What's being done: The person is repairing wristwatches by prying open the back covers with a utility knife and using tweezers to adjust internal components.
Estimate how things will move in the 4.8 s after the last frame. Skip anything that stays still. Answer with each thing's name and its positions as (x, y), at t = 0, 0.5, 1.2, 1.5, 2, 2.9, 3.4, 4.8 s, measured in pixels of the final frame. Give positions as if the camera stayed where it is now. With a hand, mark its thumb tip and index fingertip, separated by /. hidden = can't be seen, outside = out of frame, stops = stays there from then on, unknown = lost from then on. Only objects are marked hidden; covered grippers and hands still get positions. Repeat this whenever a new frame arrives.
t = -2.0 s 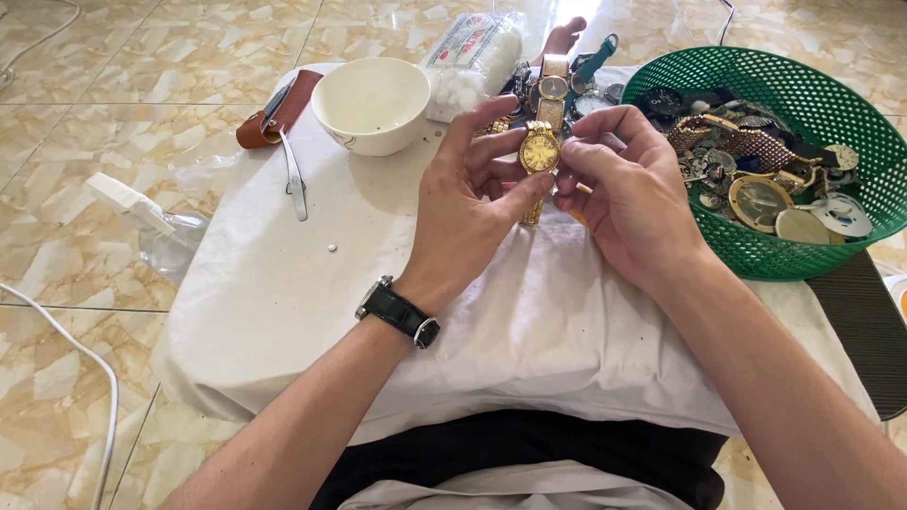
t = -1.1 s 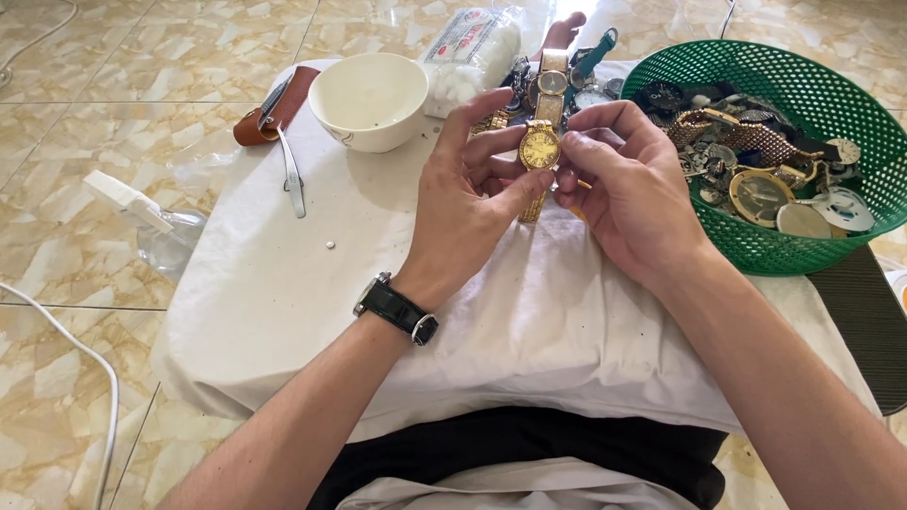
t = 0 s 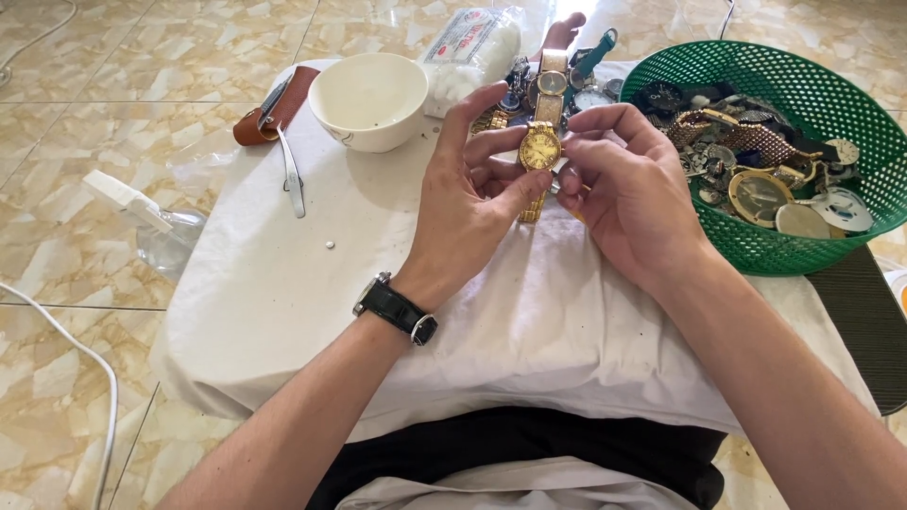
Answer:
left hand: (552, 178)/(509, 94) (551, 177)/(504, 91) (546, 176)/(500, 95) (548, 175)/(502, 97) (548, 176)/(501, 96) (547, 177)/(504, 99) (546, 176)/(504, 100) (535, 159)/(495, 81)
right hand: (564, 148)/(579, 130) (559, 151)/(575, 135) (557, 149)/(573, 139) (557, 151)/(573, 140) (557, 150)/(573, 139) (557, 149)/(571, 142) (557, 152)/(571, 141) (564, 138)/(551, 140)

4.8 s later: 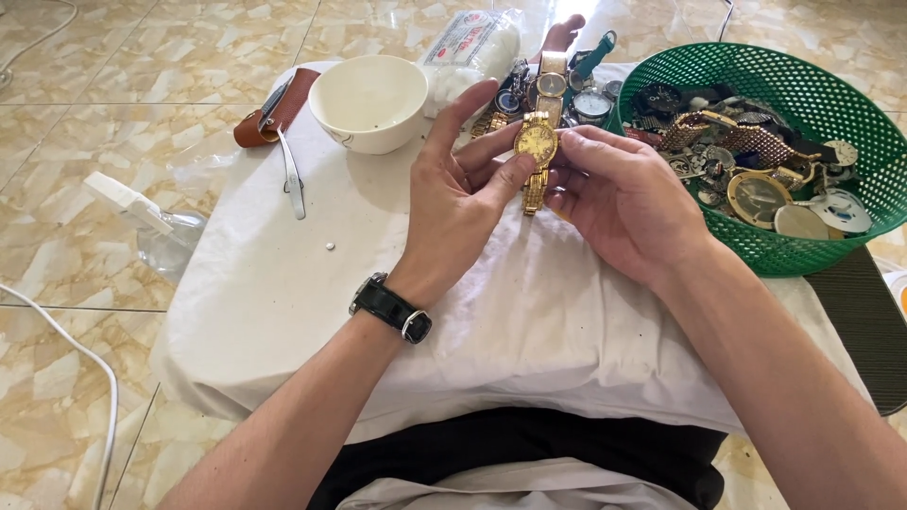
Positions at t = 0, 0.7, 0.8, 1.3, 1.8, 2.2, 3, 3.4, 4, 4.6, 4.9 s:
gold wristwatch with metal bracelet: (537, 146) (539, 144) (539, 144) (540, 145) (539, 144) (538, 144) (537, 146) (535, 148) (511, 174) (511, 170) (503, 169)
left hand: (534, 161)/(494, 83) (538, 161)/(495, 79) (539, 161)/(492, 79) (541, 164)/(494, 83) (541, 164)/(494, 85) (539, 161)/(492, 86) (539, 162)/(492, 83) (537, 163)/(492, 88) (526, 185)/(513, 152) (529, 197)/(503, 138) (523, 180)/(493, 133)
right hand: (563, 139)/(550, 141) (568, 143)/(550, 142) (566, 144)/(549, 140) (567, 142)/(553, 142) (567, 142)/(549, 138) (566, 140)/(551, 138) (565, 140)/(553, 140) (564, 134)/(540, 143) (544, 206)/(542, 177) (564, 217)/(546, 181) (565, 214)/(542, 181)

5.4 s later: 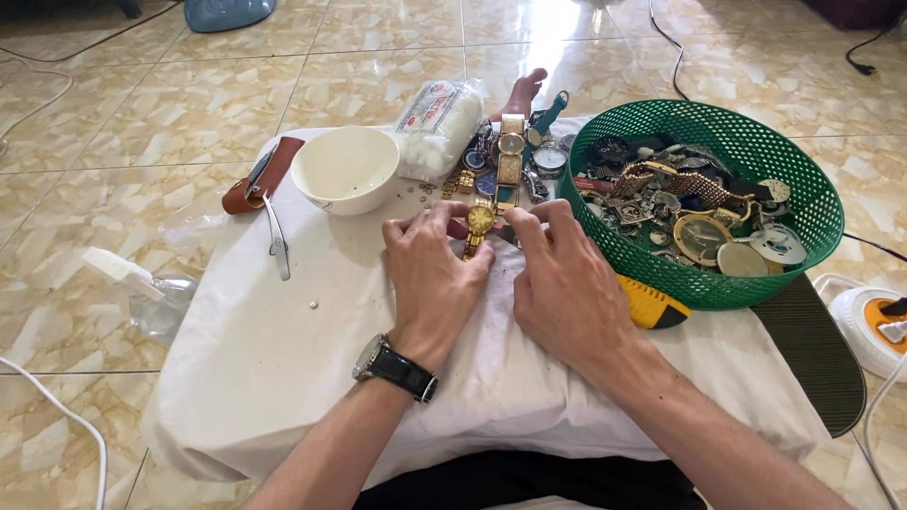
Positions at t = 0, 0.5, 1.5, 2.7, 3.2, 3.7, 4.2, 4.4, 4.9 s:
gold wristwatch with metal bracelet: (480, 221) (472, 214) (487, 267) (479, 272) stops
yellow and black utility knife: (633, 296) (626, 295) (557, 253) (543, 265) (590, 293) (563, 309) (569, 307) (544, 297) (539, 290)
left hand: (494, 248)/(471, 210) (451, 217)/(456, 196) (458, 261)/(467, 244) (470, 282)/(473, 255) (466, 274)/(467, 255) (461, 275)/(467, 254) (466, 277)/(469, 253) (468, 278)/(471, 253) (467, 267)/(470, 258)
right hand: (537, 269)/(507, 217) (515, 263)/(521, 237) (522, 259)/(525, 261) (524, 280)/(528, 242) (511, 308)/(511, 282) (500, 318)/(503, 253) (497, 306)/(496, 247) (492, 313)/(490, 246) (492, 304)/(484, 247)

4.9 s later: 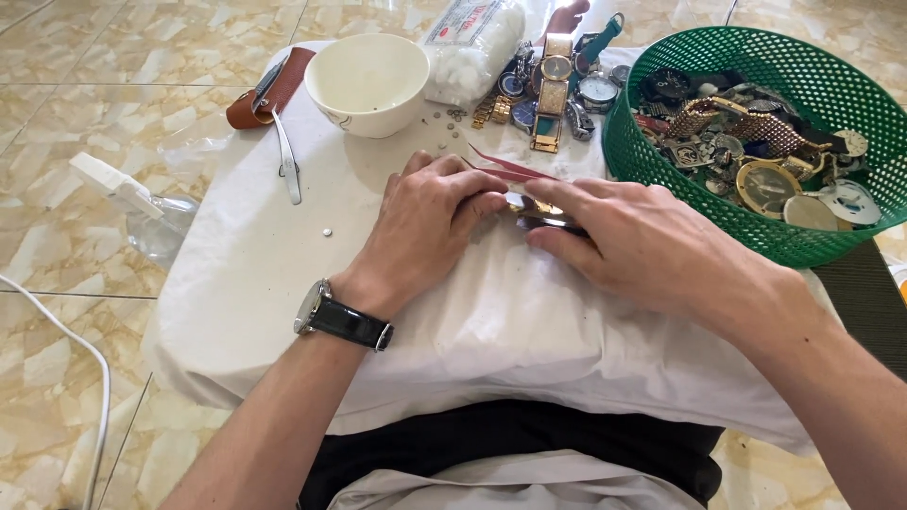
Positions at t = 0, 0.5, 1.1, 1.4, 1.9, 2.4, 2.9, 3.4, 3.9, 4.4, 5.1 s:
yellow and black utility knife: (588, 227) (597, 228) (620, 211) (587, 209) (577, 208) (605, 222) (599, 210) (589, 206) (613, 223) (613, 233) (608, 235)
left hand: (502, 199)/(504, 191) (495, 184)/(489, 183) (508, 201)/(505, 190) (514, 207)/(510, 197) (514, 204)/(508, 169) (547, 244)/(524, 175) (554, 222)/(527, 191) (529, 232)/(526, 196) (534, 216)/(538, 174) (533, 209)/(528, 167) (536, 208)/(505, 194)
right hand: (531, 239)/(524, 177) (564, 243)/(589, 207) (555, 208)/(552, 192) (548, 222)/(578, 225) (521, 224)/(554, 238) (526, 217)/(554, 227) (528, 192)/(565, 217) (544, 200)/(567, 212) (556, 188)/(570, 206) (570, 204)/(589, 219) (563, 211)/(574, 226)

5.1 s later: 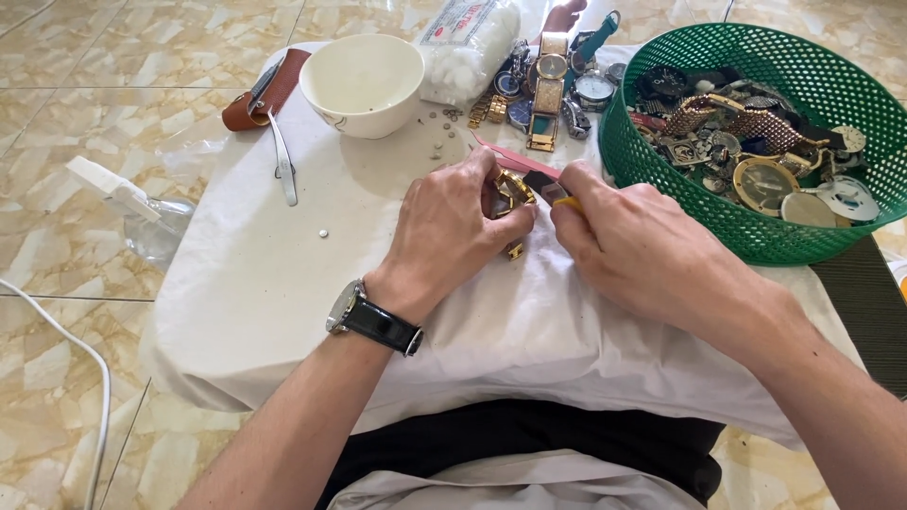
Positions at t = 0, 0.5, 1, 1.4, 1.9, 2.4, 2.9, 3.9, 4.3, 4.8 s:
yellow and black utility knife: (602, 234) (610, 234) (613, 256) stops
left hand: (531, 207)/(500, 194) (531, 210)/(522, 170) (541, 208)/(524, 178) (540, 212)/(524, 182) (542, 211)/(521, 190) (541, 210)/(523, 184) (542, 209)/(510, 199) (535, 213)/(522, 197) (514, 217)/(513, 201) (506, 217)/(516, 212)
right hand: (558, 210)/(569, 225) (555, 213)/(570, 184) (550, 202)/(565, 215) (546, 198)/(561, 209) (543, 197)/(556, 206) (544, 197)/(560, 205) (537, 199)/(560, 212) (559, 205)/(543, 192) (558, 203)/(546, 199) (555, 202)/(542, 202)

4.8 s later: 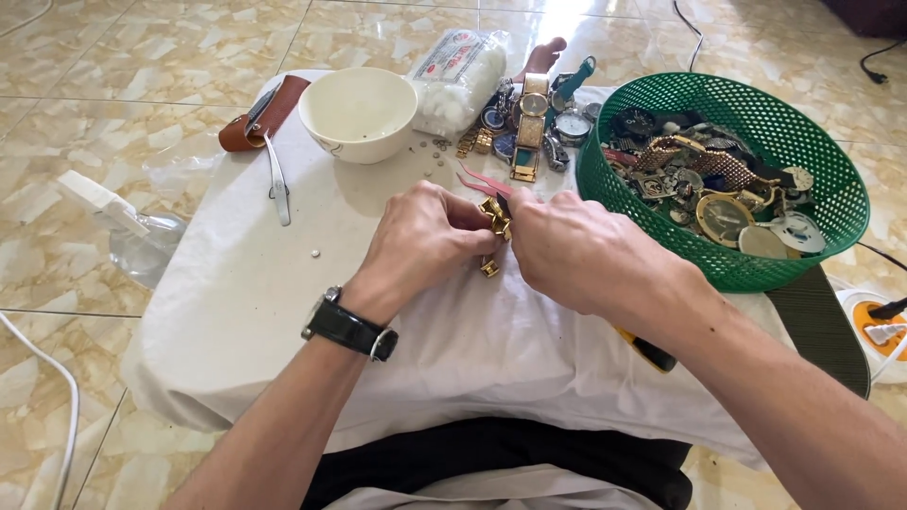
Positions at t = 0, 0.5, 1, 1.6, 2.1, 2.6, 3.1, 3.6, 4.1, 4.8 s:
yellow and black utility knife: (588, 286) (595, 299) (598, 300) (596, 307) (571, 303) (600, 286) (582, 313) (587, 311) (577, 302) (585, 315)
right hand: (536, 232)/(524, 231) (538, 249)/(537, 243) (536, 247)/(534, 243) (519, 246)/(525, 236) (510, 250)/(517, 228) (515, 229)/(525, 254) (501, 245)/(520, 230) (496, 247)/(515, 223) (493, 237)/(524, 224) (522, 248)/(518, 232)

